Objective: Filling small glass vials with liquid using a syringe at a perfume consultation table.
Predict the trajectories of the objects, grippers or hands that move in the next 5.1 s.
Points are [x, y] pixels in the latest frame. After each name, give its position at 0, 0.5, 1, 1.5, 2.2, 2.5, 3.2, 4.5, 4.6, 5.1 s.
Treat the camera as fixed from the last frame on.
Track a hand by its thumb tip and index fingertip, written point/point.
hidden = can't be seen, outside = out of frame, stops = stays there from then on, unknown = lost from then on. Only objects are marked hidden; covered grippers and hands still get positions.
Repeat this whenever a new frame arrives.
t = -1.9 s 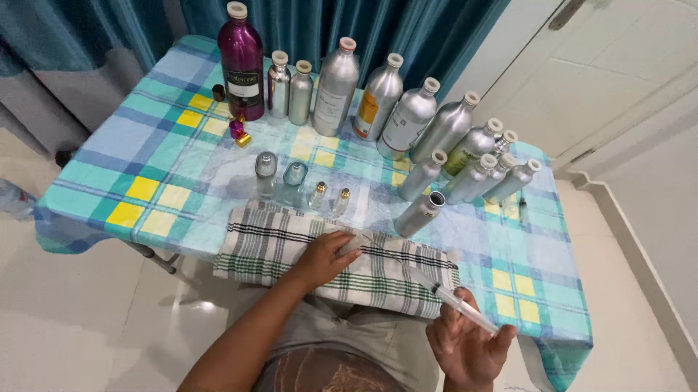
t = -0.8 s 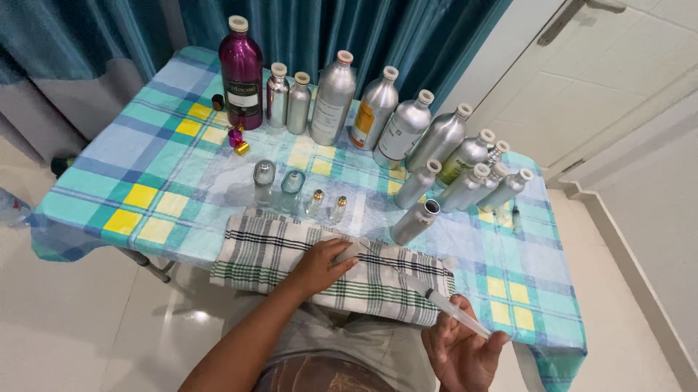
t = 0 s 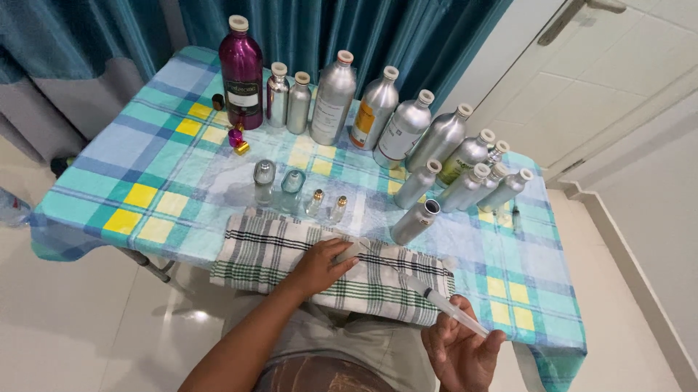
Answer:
right hand: [501, 331]/[453, 304] [500, 332]/[451, 305] [496, 330]/[451, 304] [494, 330]/[450, 304] [495, 331]/[450, 304] [494, 329]/[450, 303] [489, 326]/[450, 303] [485, 324]/[450, 306] stops

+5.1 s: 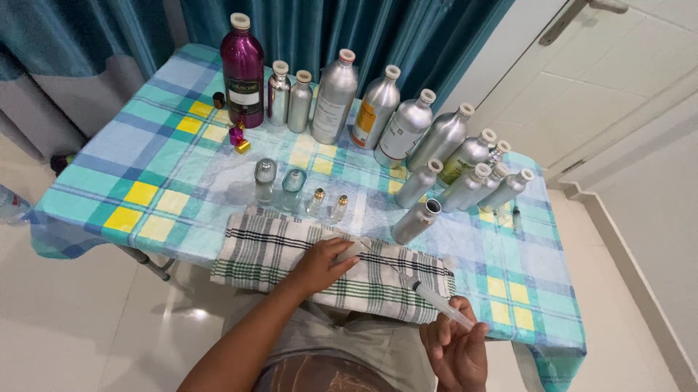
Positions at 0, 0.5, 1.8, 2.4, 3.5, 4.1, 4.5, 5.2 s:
clear plastic syringe with needle: [432, 296] [432, 297] [449, 299] [395, 256] [400, 259] stops
slim frosted glass vial: [350, 252] [350, 252] [349, 250] [350, 246] [359, 215] [367, 211] [365, 211] [360, 210]
left hand: [357, 259]/[357, 256] [357, 259]/[355, 258] [357, 257]/[344, 263] [360, 255]/[357, 254] [371, 229]/[369, 217] [376, 223]/[372, 213] [373, 222]/[371, 210] [371, 228]/[364, 207]
right hand: [484, 323]/[452, 306] [482, 322]/[451, 306] [485, 333]/[466, 317] [389, 262]/[388, 250] stops

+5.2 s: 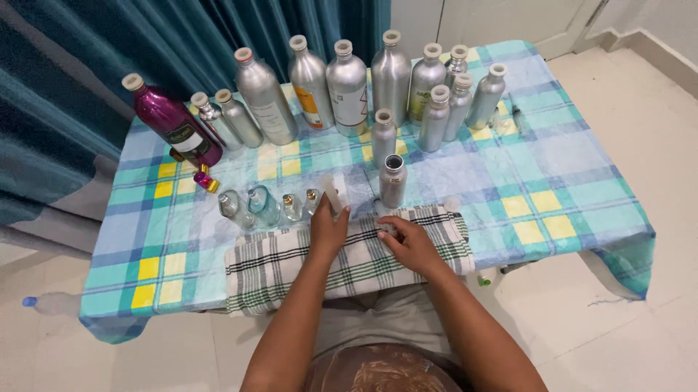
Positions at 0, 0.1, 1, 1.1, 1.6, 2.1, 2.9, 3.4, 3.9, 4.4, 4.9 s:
clear plastic syringe with needle: [385, 225] [385, 225] [382, 227] [383, 229] [373, 221] [363, 225] [350, 223] stops
clear glass perfume bottle with grey shoulders: [236, 210] [236, 210] [236, 210] [236, 210] [235, 211] [219, 234] [308, 253] [323, 253] stops
small silver bottle cap: [225, 199] [225, 199] [225, 199] [225, 199] [225, 199] [205, 228] [309, 245] [317, 240] [315, 244] [313, 249] hidden
left hand: [349, 208]/[335, 190] [348, 212]/[329, 190] [332, 227]/[322, 206] [322, 235]/[315, 217] [254, 230]/[221, 191] [245, 246]/[212, 218] [322, 271]/[304, 238] [342, 267]/[325, 233] [340, 262]/[326, 237] [342, 266]/[326, 234] [344, 265]/[324, 244]
right hand: [382, 235]/[376, 224] [381, 236]/[376, 225] [380, 237]/[376, 226] [383, 235]/[379, 225] [387, 230]/[379, 214] [375, 238]/[373, 220] [369, 243]/[368, 233] [319, 244]/[329, 240] [311, 262]/[291, 248] [318, 253]/[304, 241] [319, 257]/[295, 245]

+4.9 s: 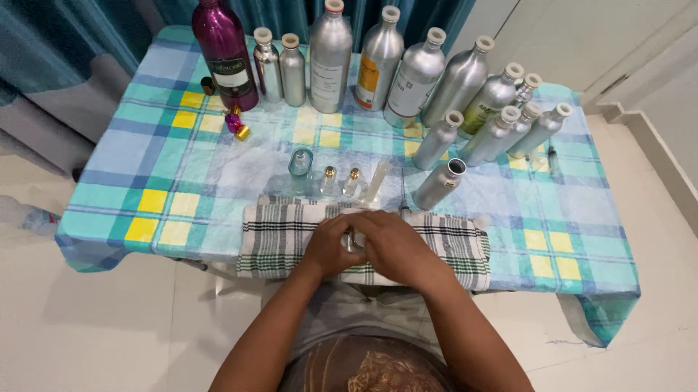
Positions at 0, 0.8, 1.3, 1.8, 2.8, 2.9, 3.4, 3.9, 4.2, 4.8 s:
clear plastic syringe with needle: [405, 212] [405, 212] [405, 212] [405, 212] [405, 212] [414, 227] [434, 237] [478, 203] [453, 176] [410, 136]
left hand: [374, 255]/[359, 228] [365, 250]/[364, 218] [367, 254]/[364, 218] [369, 259]/[360, 218] [374, 262]/[362, 221] [375, 259]/[360, 221] [372, 257]/[358, 218] [373, 259]/[357, 216] [372, 264]/[358, 220] [403, 160]/[402, 128]
right hand: [367, 241]/[343, 223] [356, 241]/[362, 235] [357, 243]/[361, 231] [445, 235]/[448, 229] [409, 261]/[413, 238] [406, 259]/[405, 237] [454, 260]/[447, 238] [535, 218]/[532, 207] [500, 175]/[497, 163] [410, 135]/[406, 126]

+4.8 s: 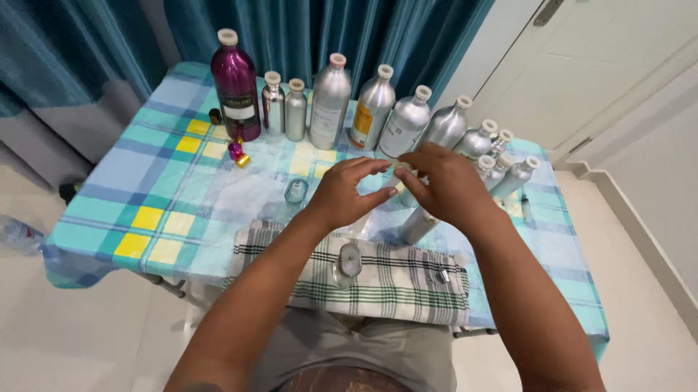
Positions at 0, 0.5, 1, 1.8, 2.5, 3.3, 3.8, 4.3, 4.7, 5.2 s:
clear plastic syringe with needle: [401, 169] [386, 175] [389, 178] [396, 169] [400, 168] [463, 261] [443, 270] [421, 266] [401, 273] [395, 279]
left hand: [393, 192]/[393, 164] [393, 178]/[391, 171] [395, 179]/[389, 176] [395, 181]/[389, 173] [394, 184]/[391, 171] [354, 289]/[349, 240] stops
right hand: [401, 170]/[398, 162] [386, 174]/[384, 165] [392, 169]/[391, 163] [397, 154]/[399, 149] [405, 144]/[403, 139] [550, 260]/[547, 259] [515, 277]/[517, 270] [520, 277]/[434, 253] [485, 291]/[415, 266] [462, 303]/[417, 277]

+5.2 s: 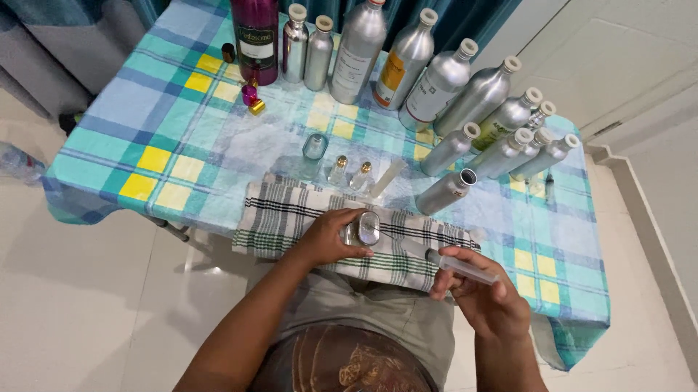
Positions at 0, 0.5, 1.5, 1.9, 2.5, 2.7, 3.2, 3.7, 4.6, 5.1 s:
clear plastic syringe with needle: [445, 261] [439, 257] [500, 199] [457, 166] [416, 145] [415, 142] [405, 155] [409, 153] [416, 152] [417, 151]
left hand: [370, 257]/[369, 209] [370, 258]/[369, 210] [369, 256]/[366, 209] [370, 256]/[369, 212] [418, 162]/[419, 128] [418, 156]/[418, 123] [414, 157]/[415, 146] [414, 164]/[412, 147] [412, 167]/[412, 148] [410, 173]/[409, 147]
right hand: [496, 288]/[443, 253] [475, 276]/[445, 252] [554, 218]/[532, 197] [487, 161]/[473, 150] [422, 131]/[436, 133] [421, 130]/[435, 133] [409, 148]/[425, 151] [416, 141]/[431, 148] [430, 131]/[448, 142] [431, 130]/[448, 141]

